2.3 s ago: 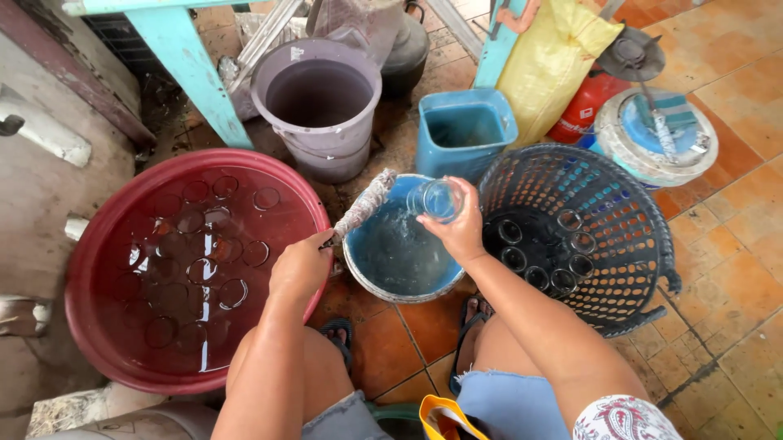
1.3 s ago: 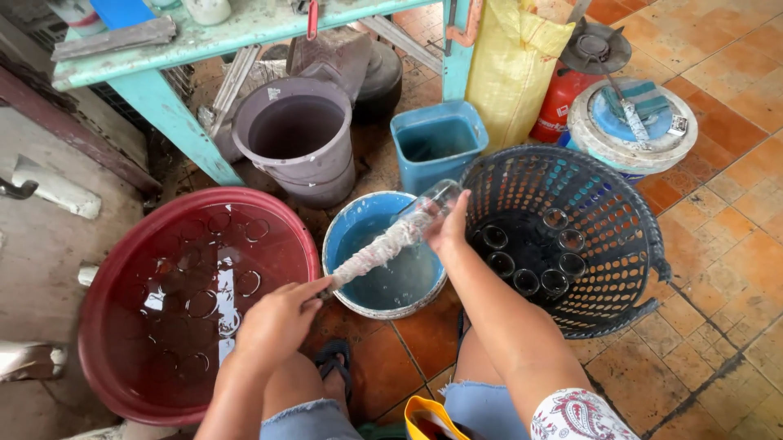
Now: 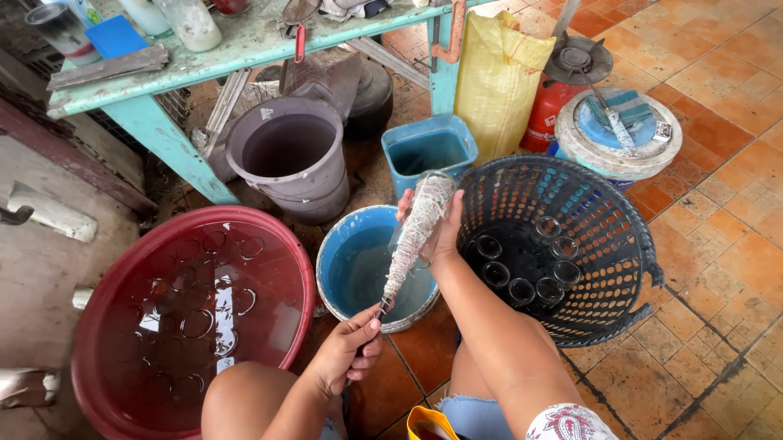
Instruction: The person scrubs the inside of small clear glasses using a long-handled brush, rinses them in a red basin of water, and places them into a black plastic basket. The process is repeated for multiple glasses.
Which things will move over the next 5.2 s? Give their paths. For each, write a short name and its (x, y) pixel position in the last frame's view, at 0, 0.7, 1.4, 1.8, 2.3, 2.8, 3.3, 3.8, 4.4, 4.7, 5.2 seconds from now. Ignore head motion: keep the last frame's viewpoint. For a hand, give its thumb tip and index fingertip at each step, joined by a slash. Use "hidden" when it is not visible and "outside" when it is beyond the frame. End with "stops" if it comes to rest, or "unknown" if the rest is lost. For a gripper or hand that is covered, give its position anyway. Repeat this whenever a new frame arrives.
long-handled bottle brush: (403, 260) (393, 255) (391, 256) (396, 259) (389, 255) (408, 280) (391, 265) (407, 271) (390, 263) (402, 267) (395, 266)
tall clear glass: (423, 215) (416, 209) (406, 214) (416, 213) (418, 213) (426, 220) (426, 215) (424, 218) (419, 218) (430, 218) (427, 214)
left hand: (378, 323)/(390, 304) (369, 319)/(374, 294) (365, 324)/(366, 298) (368, 317)/(375, 294) (347, 312)/(361, 279) (385, 341)/(418, 325) (367, 318)/(367, 284) (396, 327)/(405, 319) (357, 315)/(360, 291) (375, 316)/(372, 289) (371, 312)/(374, 281)
right hand: (462, 191)/(411, 192) (435, 190)/(416, 176) (421, 191)/(423, 182) (459, 182)/(423, 178) (452, 176)/(444, 178) (470, 190)/(413, 182) (472, 177)/(435, 178) (466, 179)/(422, 178) (466, 187)/(411, 187) (478, 188)/(432, 179) (473, 182)/(440, 185)

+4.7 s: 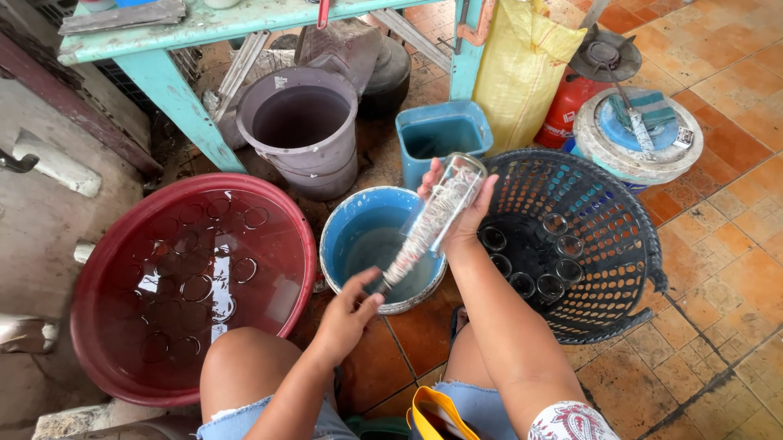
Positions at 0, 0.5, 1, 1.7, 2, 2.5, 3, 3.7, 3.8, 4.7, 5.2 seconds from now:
long-handled bottle brush: (410, 251) (404, 249) (372, 252) (390, 248) (409, 245) (396, 241) (397, 243) (398, 246) (398, 247) (393, 242) (395, 240)
tall clear glass: (445, 203) (440, 199) (449, 195) (441, 199) (427, 204) (419, 204) (417, 200) (418, 204) (418, 209) (417, 205) (426, 204)
left hand: (380, 297)/(378, 270) (375, 292)/(381, 262) (327, 301)/(337, 272) (333, 291)/(348, 278) (370, 292)/(384, 275) (361, 283)/(369, 258) (363, 288)/(369, 264) (363, 292)/(371, 267) (361, 291)/(367, 265) (357, 293)/(369, 273) (364, 281)/(371, 258)
right hand: (497, 177)/(451, 163) (491, 171)/(456, 171) (501, 172)/(476, 179) (496, 171)/(463, 169) (458, 179)/(428, 166) (417, 172)/(443, 174) (429, 172)/(440, 167) (432, 174)/(427, 167) (427, 175)/(440, 177) (439, 181)/(441, 154) (424, 181)/(459, 161)

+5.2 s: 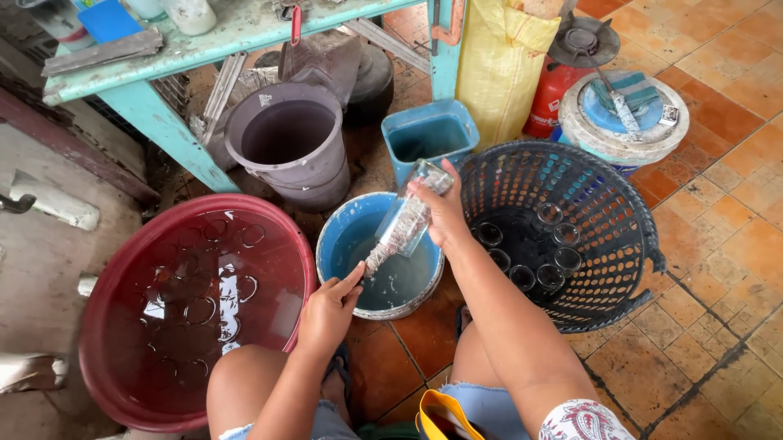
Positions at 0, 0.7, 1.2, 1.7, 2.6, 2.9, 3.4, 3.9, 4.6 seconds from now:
long-handled bottle brush: (385, 247) (378, 244) (301, 243) (311, 217) (313, 216) (305, 217) (323, 220) (349, 245) (320, 229)
tall clear glass: (414, 208) (423, 199) (425, 205) (397, 257) (380, 231) (388, 216) (411, 194) (397, 203) (413, 186)
left hand: (358, 291)/(363, 267) (343, 285)/(344, 265) (271, 290)/(268, 276) (281, 267)/(280, 257) (282, 268)/(281, 259) (278, 270)/(278, 260) (286, 286)/(285, 260) (304, 310)/(307, 283) (289, 304)/(288, 281)
right hand: (409, 186)/(443, 162) (439, 174)/(435, 176) (423, 181)/(455, 173) (382, 240)/(417, 240) (371, 246)/(395, 209) (376, 232)/(404, 194) (392, 211)/(427, 175) (383, 219)/(403, 180) (390, 200)/(423, 162)

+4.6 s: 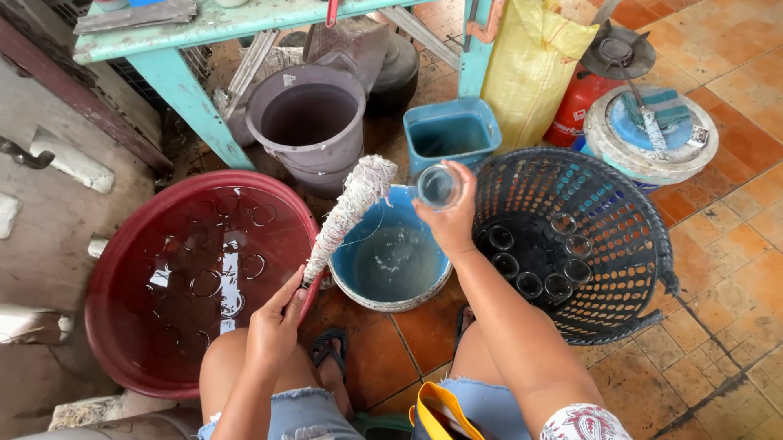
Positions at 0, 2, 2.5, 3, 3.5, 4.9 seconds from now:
long-handled bottle brush: (339, 221) (411, 233) (410, 245) (409, 257) (417, 253) (414, 245)
tall clear glass: (438, 187) hidden hidden hidden (449, 209) (437, 197)
left hand: (302, 293)/(302, 270) (379, 286)/(386, 279) unknown

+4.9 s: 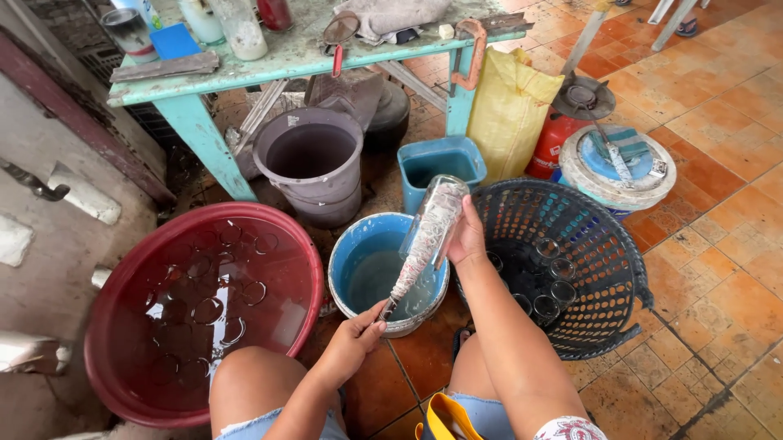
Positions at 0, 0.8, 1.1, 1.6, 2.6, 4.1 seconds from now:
long-handled bottle brush: (415, 263) (404, 269) (400, 270) (396, 264) (345, 263) (341, 279)
tall clear glass: (434, 220) (426, 231) (422, 232) (416, 230) (441, 226) hidden
left hand: (381, 323)/(387, 300) (374, 328)/(382, 308) (371, 327)/(379, 305) (368, 330)/(381, 313) (312, 294)/(325, 282) (320, 293)/(331, 284)
right hand: (464, 195)/(439, 189) (461, 198)/(433, 195) (445, 201)/(433, 201) (481, 196)/(444, 197) (436, 209)/(465, 203) (389, 240)/(420, 235)

